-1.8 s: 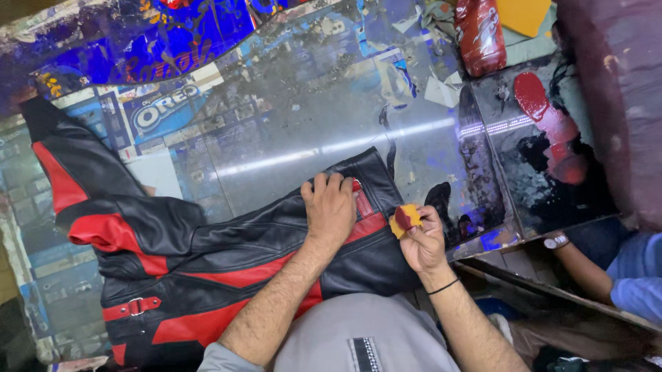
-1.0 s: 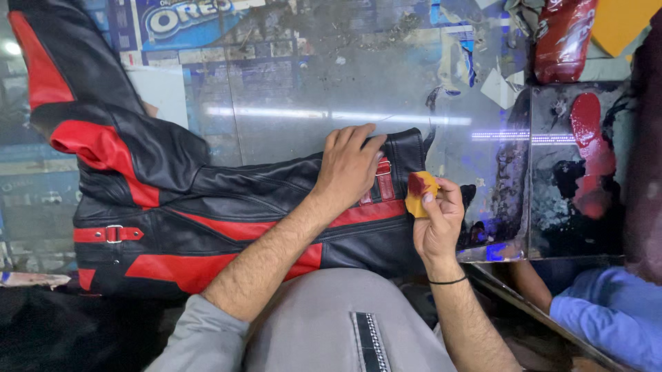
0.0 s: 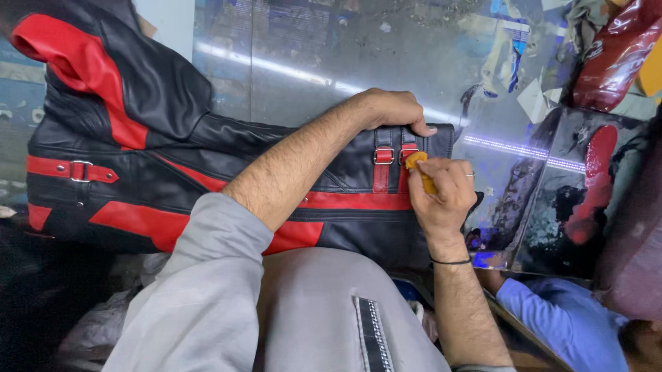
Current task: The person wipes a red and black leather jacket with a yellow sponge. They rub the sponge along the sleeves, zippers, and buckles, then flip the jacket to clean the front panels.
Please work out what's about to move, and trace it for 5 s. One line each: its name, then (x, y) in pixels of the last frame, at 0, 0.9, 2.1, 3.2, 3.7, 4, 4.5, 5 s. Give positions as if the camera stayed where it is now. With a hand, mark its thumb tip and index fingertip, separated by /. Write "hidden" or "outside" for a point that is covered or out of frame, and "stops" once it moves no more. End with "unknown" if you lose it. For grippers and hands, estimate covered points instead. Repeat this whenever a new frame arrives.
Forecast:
red and black leather jacket: (219, 186) (218, 189) (239, 191) (239, 193) (234, 192) (241, 213) (252, 225) (210, 207)
yellow sponge with red stain: (420, 168) (420, 165) (456, 204) (596, 212) (541, 205) (448, 218) (443, 233) (435, 204)
left hand: (434, 137)/(417, 130) (430, 135)/(414, 131) (409, 163)/(412, 151) (409, 172)/(415, 163) (404, 185)/(413, 165) (414, 198)/(420, 180) (421, 196)/(429, 174) (382, 205)/(392, 195)
right hand: (417, 168)/(424, 166) (418, 164)/(423, 164) (471, 209)/(472, 197) (594, 204)/(604, 205) (550, 209)/(561, 198) (459, 225)/(462, 205) (453, 236)/(457, 225) (448, 214)/(451, 194)

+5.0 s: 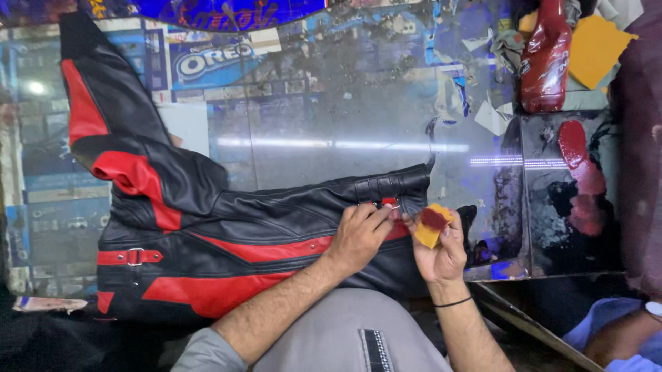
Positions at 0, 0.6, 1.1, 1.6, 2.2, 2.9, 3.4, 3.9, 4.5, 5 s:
red and black leather jacket: (244, 251) (250, 243) (246, 236) (251, 242) (246, 237) (250, 236) (250, 231) stops
yellow sponge with red stain: (431, 224) (436, 215) (433, 227) (463, 228) (440, 209) (410, 197) (427, 191) (439, 207) (409, 208) (404, 210)
left hand: (384, 232)/(391, 222) (389, 208)/(396, 194) (413, 173)/(408, 160) (383, 198)/(383, 192) (383, 205)/(381, 201) (384, 215)/(379, 207) (387, 204)/(386, 196) (388, 205)/(388, 194) (394, 209)/(393, 197) (395, 210)/(393, 197)
right hand: (444, 232)/(444, 213) (446, 219)/(450, 200) (442, 233)/(450, 215) (478, 239)/(476, 216) (453, 217)/(455, 194) (424, 202)/(419, 180) (445, 200)/(435, 179) (455, 207)/(450, 191) (404, 209)/(414, 206) (400, 206)/(404, 212)

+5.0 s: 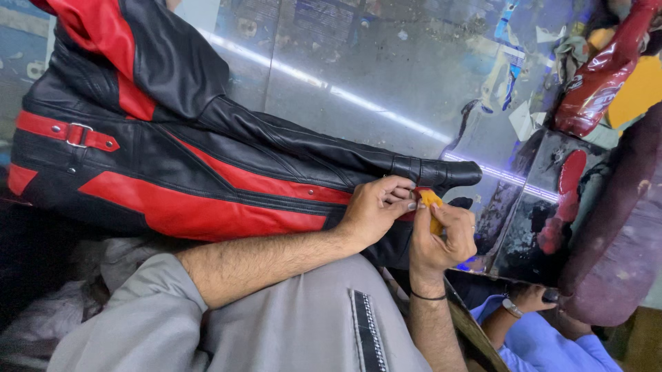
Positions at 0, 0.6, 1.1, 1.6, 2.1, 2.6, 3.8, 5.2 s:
red and black leather jacket: (230, 176) (232, 174) (231, 175) (231, 175) (233, 174) (234, 173) (232, 181) (235, 190)
yellow sponge with red stain: (431, 207) (439, 205) (441, 202) (441, 204) (437, 206) (442, 207) (469, 218) (438, 251)
left hand: (411, 201)/(412, 185) (413, 203)/(414, 185) (413, 202)/(415, 183) (415, 203)/(414, 184) (414, 203)/(416, 184) (417, 205)/(416, 185) (416, 196)/(413, 177) (265, 101)/(264, 74)
right hand: (426, 201)/(433, 210) (431, 197)/(439, 204) (432, 194)/(441, 200) (437, 202)/(445, 206) (432, 199)/(442, 204) (435, 197)/(445, 203) (468, 209)/(476, 214) (449, 260)/(451, 251)

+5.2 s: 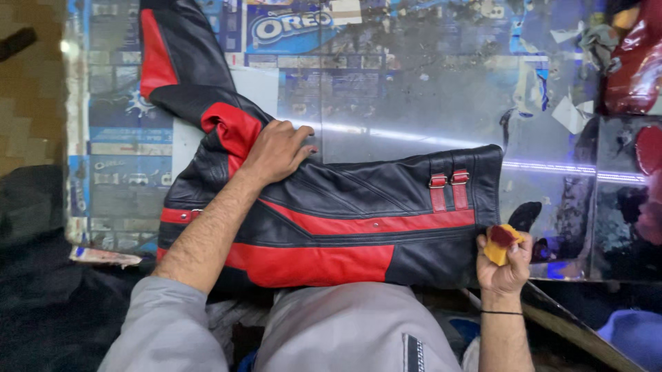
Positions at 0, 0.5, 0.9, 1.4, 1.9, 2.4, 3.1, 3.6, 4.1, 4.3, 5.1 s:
red and black leather jacket: (305, 222) (315, 220) (313, 186) (307, 187) (297, 209) (307, 201) (307, 201) (307, 201) (307, 201) (307, 201) (285, 202)
yellow sponge with red stain: (502, 243) (509, 245) (493, 238) (495, 248) (489, 249) (564, 248) outside (642, 234) (641, 242) (641, 251) (413, 244)
left hand: (314, 149)/(309, 131) (318, 129)/(308, 119) (326, 95)/(318, 76) (173, 167)/(141, 148) (176, 209)/(145, 197) (307, 197)/(306, 176) (296, 193)/(294, 177) (300, 189)/(298, 174) (304, 188)/(302, 166) (305, 184)/(303, 163) (312, 171)/(313, 150)
right hand: (514, 249)/(516, 240) (526, 250)/(523, 237) (510, 250)/(517, 233) (508, 258)/(511, 245) (504, 256)/(508, 241) (567, 250)/(587, 242) outside (641, 246)/(650, 242) (636, 245)/(647, 244) (636, 257)/(647, 250) (425, 249)/(424, 231)

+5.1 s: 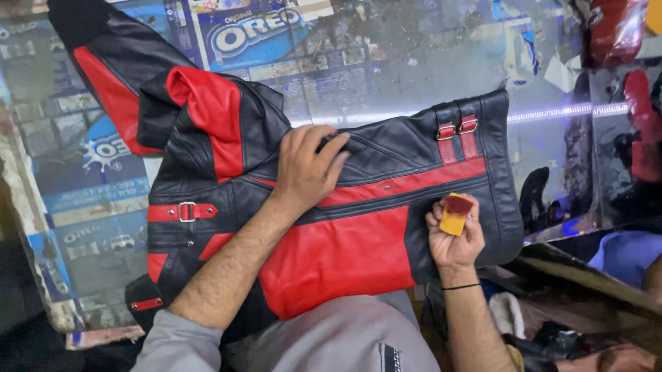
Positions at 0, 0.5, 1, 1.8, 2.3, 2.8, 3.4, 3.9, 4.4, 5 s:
red and black leather jacket: (319, 198) (293, 197) (293, 206) (301, 210) stops
yellow sponge with red stain: (455, 214) (408, 224) (357, 207) (336, 186) (341, 185) (340, 183) (337, 182) (334, 185) (329, 182) (316, 191)
left hand: (343, 158)/(343, 135) (352, 152)/(370, 111) (352, 141)/(364, 104) (361, 141)/(368, 97) (359, 141)/(365, 96) stops
right hand: (470, 216)/(464, 198) (425, 231)/(421, 214) (348, 212)/(362, 202) (337, 187)/(335, 184) (338, 184)/(339, 182) (338, 183)/(338, 181) (336, 183)/(336, 180) (336, 182)/(339, 181) (324, 182)/(326, 180) (317, 192)/(317, 188)

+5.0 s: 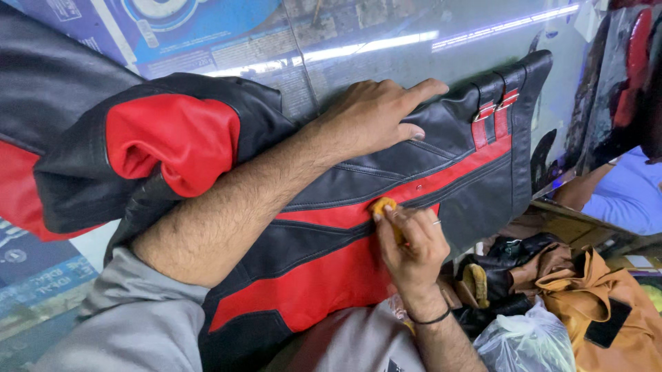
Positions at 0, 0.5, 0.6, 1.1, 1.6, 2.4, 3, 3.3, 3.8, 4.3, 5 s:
yellow sponge with red stain: (386, 213) (415, 197) (424, 197) (430, 197) (416, 199) (352, 225) (383, 211) (340, 220) (387, 212) (380, 207) (401, 207)
left hand: (421, 139)/(442, 85) (424, 134)/(441, 81) (424, 131)/(440, 80) (424, 131)/(440, 83) (424, 130)/(441, 84) (393, 146)/(436, 96) stops
right hand: (384, 212)/(392, 212) (412, 193)/(421, 194) (413, 192)/(422, 193) (418, 193)/(430, 194) (403, 199)/(414, 199) (347, 222)/(357, 229) (370, 205)/(382, 214) (337, 220)/(347, 228) (374, 207)/(385, 215) (370, 199)/(381, 207) (389, 199)/(402, 208)

